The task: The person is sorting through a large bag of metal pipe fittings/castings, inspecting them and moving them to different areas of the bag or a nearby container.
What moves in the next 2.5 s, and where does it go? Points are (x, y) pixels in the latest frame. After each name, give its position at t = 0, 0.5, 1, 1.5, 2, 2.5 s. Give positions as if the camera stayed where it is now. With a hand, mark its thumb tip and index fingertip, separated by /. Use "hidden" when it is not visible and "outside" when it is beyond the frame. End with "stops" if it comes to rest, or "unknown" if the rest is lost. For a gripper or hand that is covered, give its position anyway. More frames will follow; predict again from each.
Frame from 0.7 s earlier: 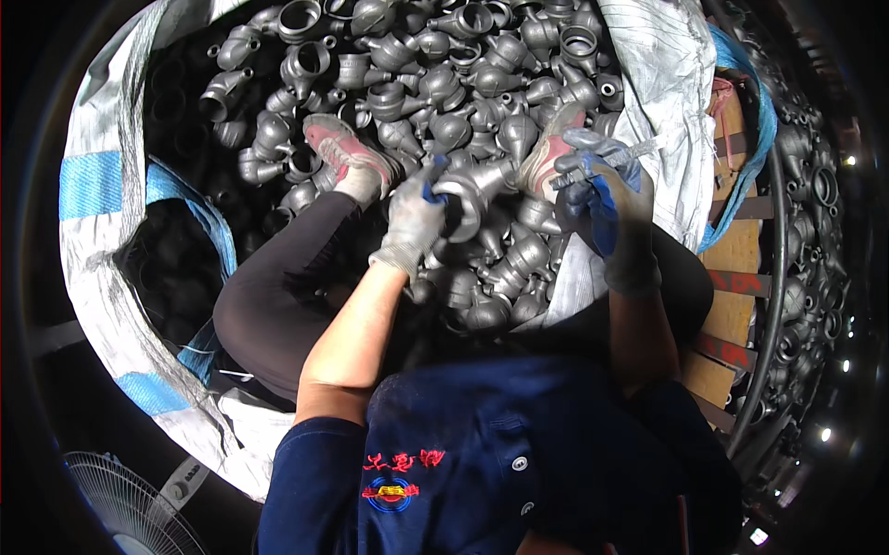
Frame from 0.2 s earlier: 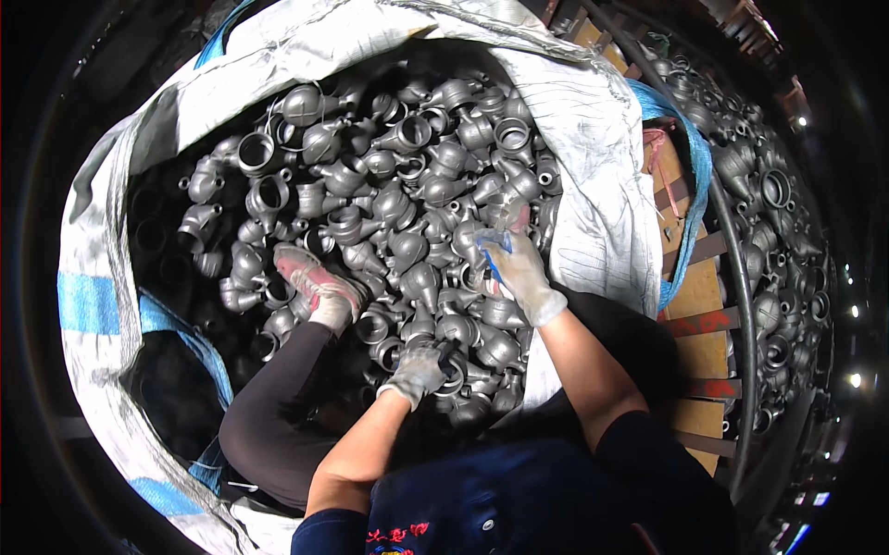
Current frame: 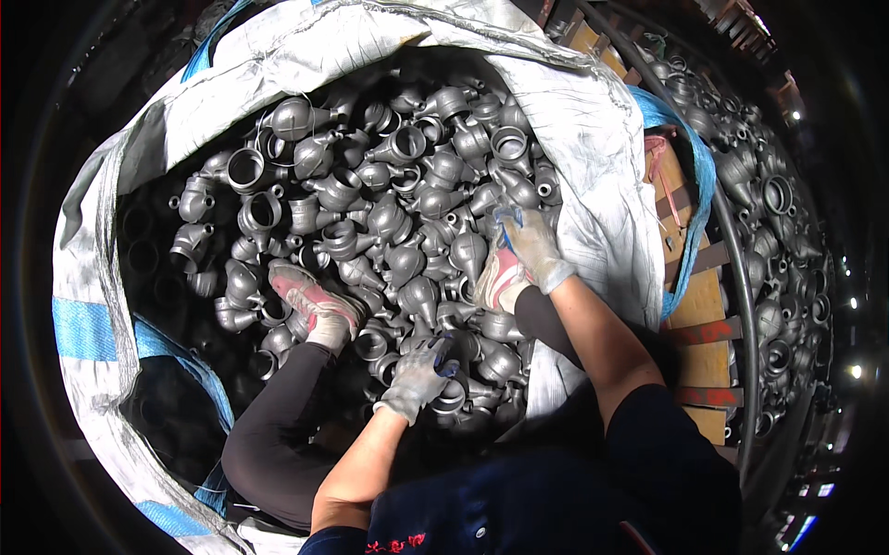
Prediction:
gray metal pipe fitting: (510, 148) (516, 152) (430, 287) (418, 325) (404, 318) (404, 322)
slim metal caliper: (506, 236) (497, 232) (484, 226) (519, 253) (503, 300) hidden
left hand: (456, 367)/(446, 338) (435, 334)/(431, 314) (391, 302)/(417, 295) (378, 303)/(426, 287) (365, 303)/(407, 282) (378, 309)/(406, 287)
right hand: (499, 214)/(506, 215) (519, 164)/(519, 159) (497, 286)/(485, 269) (494, 302)/(483, 286) (489, 319)/(465, 327) (455, 360)/(448, 328)

